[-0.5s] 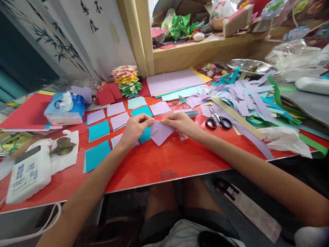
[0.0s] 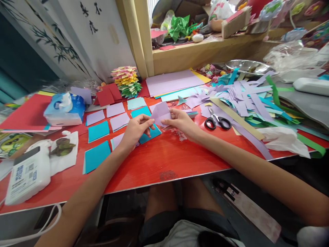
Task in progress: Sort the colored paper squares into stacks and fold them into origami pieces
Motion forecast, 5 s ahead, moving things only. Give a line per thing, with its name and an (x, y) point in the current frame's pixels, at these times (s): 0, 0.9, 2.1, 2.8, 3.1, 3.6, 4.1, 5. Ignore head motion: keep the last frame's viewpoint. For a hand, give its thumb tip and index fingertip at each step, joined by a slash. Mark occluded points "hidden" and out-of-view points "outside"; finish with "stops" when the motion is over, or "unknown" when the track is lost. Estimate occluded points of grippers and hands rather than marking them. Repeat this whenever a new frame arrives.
lavender origami paper: (161, 115) (162, 122) (159, 126) (160, 129) (162, 133) (161, 136) (154, 113) (160, 118)
left hand: (155, 119)/(153, 122) (162, 125)/(157, 126) (152, 119)/(152, 124) (154, 118)/(154, 122) (158, 121)/(157, 126) (157, 122)/(157, 126) (144, 112)/(145, 116) (160, 123)/(154, 127)
right hand: (160, 122)/(159, 116) (160, 126)/(162, 127) (165, 119)/(154, 117) (164, 121)/(154, 118) (159, 122)/(166, 131) (158, 125)/(164, 131) (163, 114)/(162, 121) (159, 123)/(161, 126)

